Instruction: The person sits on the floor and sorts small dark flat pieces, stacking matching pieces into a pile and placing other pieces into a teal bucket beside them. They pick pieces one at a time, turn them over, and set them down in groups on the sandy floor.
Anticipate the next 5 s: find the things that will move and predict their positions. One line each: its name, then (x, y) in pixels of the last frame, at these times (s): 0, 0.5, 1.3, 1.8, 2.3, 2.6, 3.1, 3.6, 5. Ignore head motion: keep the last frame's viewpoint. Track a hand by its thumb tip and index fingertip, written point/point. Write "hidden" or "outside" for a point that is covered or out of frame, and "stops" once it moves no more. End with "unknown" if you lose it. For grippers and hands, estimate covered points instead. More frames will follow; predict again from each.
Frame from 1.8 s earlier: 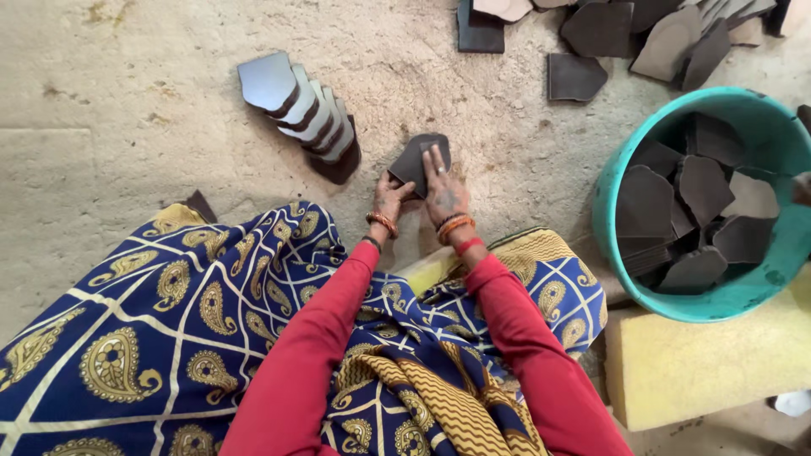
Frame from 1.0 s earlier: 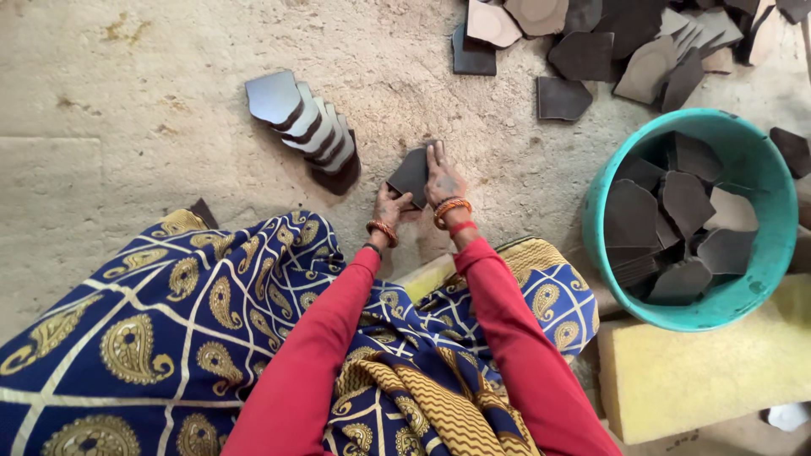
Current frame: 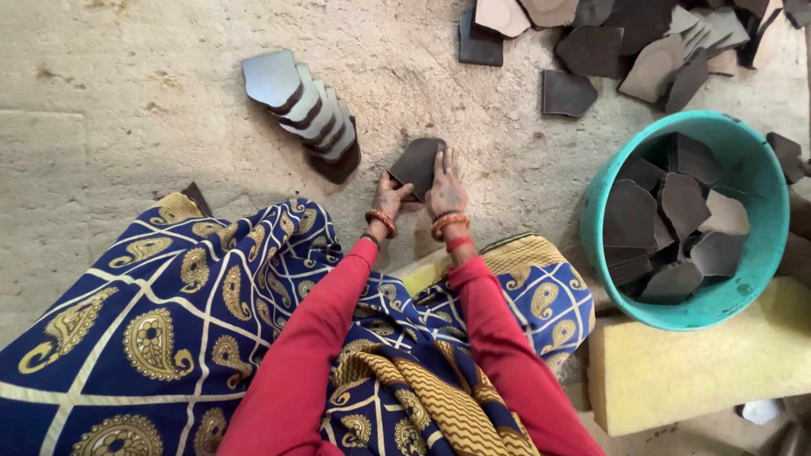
small bunch of dark flat pointed pieces: (417, 165) (423, 159) (417, 164) (426, 159) (422, 165) (414, 165) (427, 158) (424, 164) (431, 157)
small dark rectangular sanding block: hidden hidden (440, 141) (446, 145) (451, 150) (431, 133) (412, 144) (451, 154) (408, 144)
left hand: (418, 176)/(406, 159) (419, 170)/(406, 154) (419, 175)/(409, 157) (403, 160)/(414, 157) (422, 174)/(412, 156) (420, 177)/(409, 160) (421, 173)/(409, 161) (423, 176)/(410, 163) (427, 168)/(415, 150)
right hand: (432, 180)/(441, 137) (419, 174)/(406, 135) (437, 170)/(439, 122) (409, 189)/(399, 144) (450, 178)/(449, 134) (432, 154)/(425, 110) (424, 173)/(406, 134) (448, 180)/(452, 136) (407, 182)/(403, 132)

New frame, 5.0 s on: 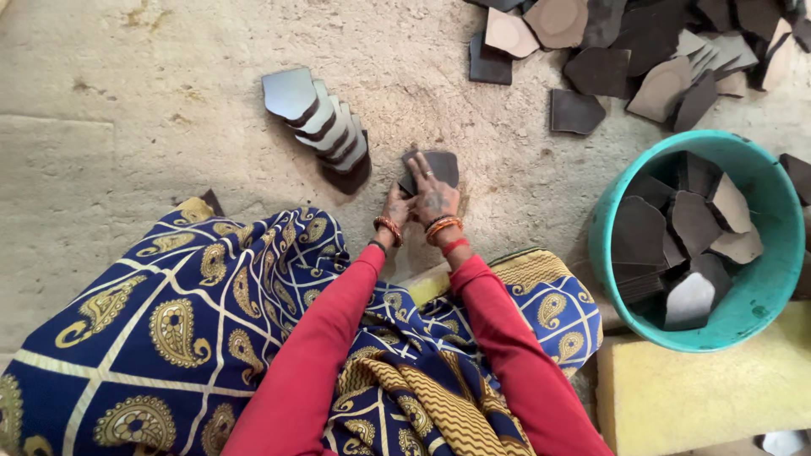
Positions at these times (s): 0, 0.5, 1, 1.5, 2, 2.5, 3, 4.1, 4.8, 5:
small bunch of dark flat pointed pieces: (435, 171) (428, 178) (428, 176) (420, 184) (425, 199) (431, 191) (435, 191) (437, 188) (429, 191) (423, 191)
small dark rectangular sanding block: (412, 158) (448, 169) (455, 180) (462, 191) hidden hidden hidden hidden (449, 171) (441, 176)
left hand: (430, 182)/(419, 165) (427, 189)/(415, 170) (427, 188)/(417, 173) (415, 190)/(407, 174) (427, 205)/(429, 181) (440, 195)/(445, 174) (437, 195)/(446, 180) (431, 191)/(441, 178) (432, 188)/(438, 176) (437, 181)/(432, 184)
right hand: (410, 195)/(407, 146) (447, 198)/(446, 155) (450, 177)/(447, 129) (460, 209)/(468, 174) (464, 188)/(481, 159) (447, 197)/(451, 159) (447, 184)/(442, 151) (447, 165)/(455, 140) (443, 169)/(459, 153) (434, 172)/(450, 157)

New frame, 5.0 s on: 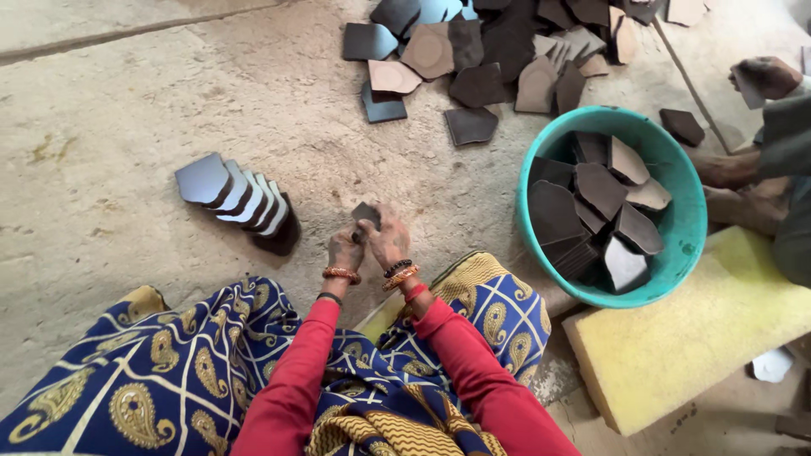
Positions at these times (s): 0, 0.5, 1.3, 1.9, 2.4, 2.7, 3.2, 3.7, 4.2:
small dark rectangular sanding block: (366, 214) (378, 207) (376, 205) (370, 204) (373, 206) (372, 199) (376, 196) (372, 200) (393, 204)
left hand: (368, 220)/(366, 224) (367, 232)/(376, 213) (367, 232)/(365, 228) (371, 218)/(371, 209) (373, 221)/(370, 212) (366, 235)/(381, 211) (367, 226)/(378, 207) (371, 220)/(372, 206) (359, 229)/(370, 211)
right hand: (358, 213)/(370, 195) (368, 203)/(379, 191) (368, 200)/(378, 191) (365, 205)/(375, 192) (371, 207)/(376, 198) (364, 196)/(371, 186) (370, 198)/(379, 188) (365, 200)/(375, 193) (383, 198)/(396, 192)

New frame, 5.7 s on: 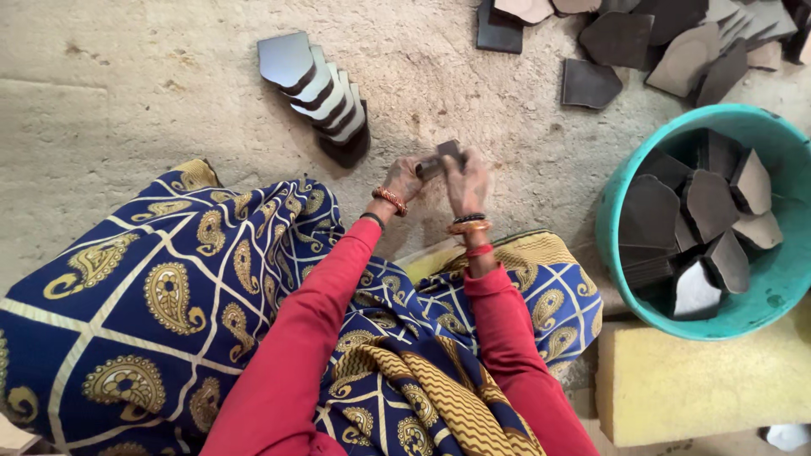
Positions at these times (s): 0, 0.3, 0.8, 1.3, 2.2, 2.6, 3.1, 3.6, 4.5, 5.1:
right hand: (446, 154)/(459, 159) (446, 143)/(461, 147) (439, 149)/(454, 153) (439, 144)/(452, 146) (435, 143)/(454, 144) (433, 142)/(453, 143) (440, 138)/(458, 142) (441, 138)/(454, 148) (441, 136)/(456, 146) (433, 142)/(448, 149)

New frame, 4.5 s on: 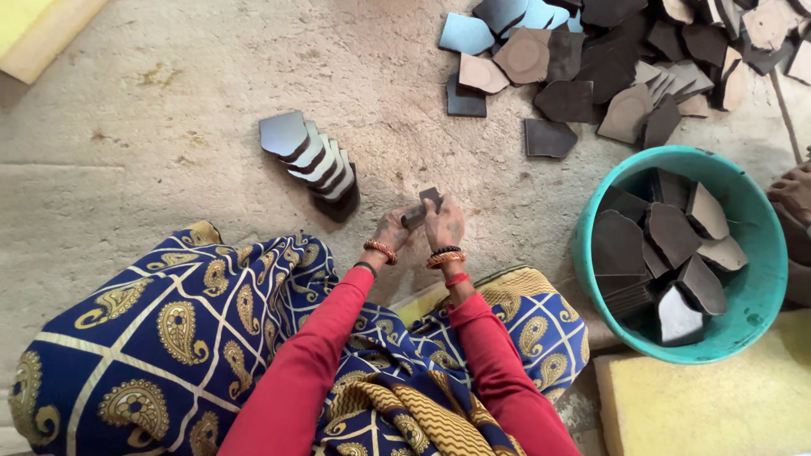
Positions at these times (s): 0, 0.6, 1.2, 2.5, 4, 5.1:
small dark rectangular sanding block: (431, 199) (422, 206) (438, 208) (429, 208) (431, 208) (442, 219)
right hand: (423, 192)/(438, 200) (416, 198)/(431, 203) (429, 206)/(446, 208) (425, 208)/(440, 209) (429, 207)/(437, 198) (445, 219)/(444, 223)

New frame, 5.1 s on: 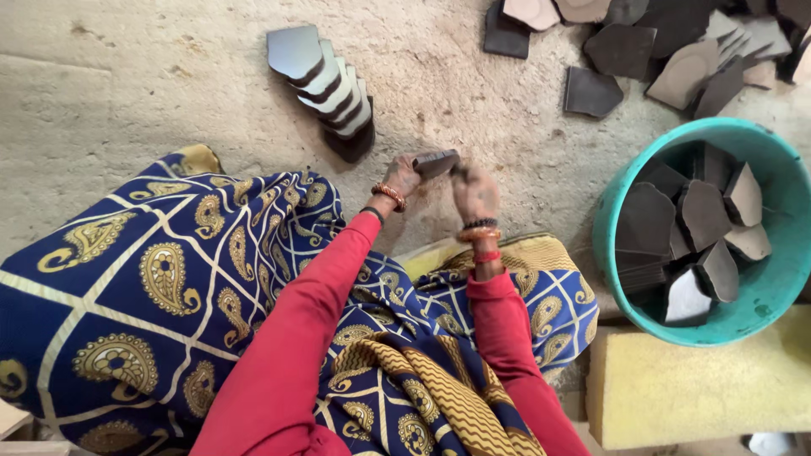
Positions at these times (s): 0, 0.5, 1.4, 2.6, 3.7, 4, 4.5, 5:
small bunch of dark flat pointed pieces: (435, 163) (429, 172) (421, 173) (420, 170) (428, 170) stops
small dark rectangular sanding block: (457, 170) (447, 158) (448, 161) (437, 164) (445, 157) stops
left hand: (425, 168)/(440, 148) (435, 169)/(442, 155) (426, 179)/(436, 160) (433, 175)/(437, 160) (431, 174)/(433, 164) (422, 172)/(424, 156) (421, 175)/(429, 157) (422, 185)/(427, 163)
right hand: (461, 170)/(459, 174) (440, 154)/(448, 162) (443, 161)/(458, 160) (431, 166)/(444, 168) (437, 147)/(443, 160) (444, 147)/(442, 162) (443, 138)/(452, 163) (444, 145)/(450, 163)

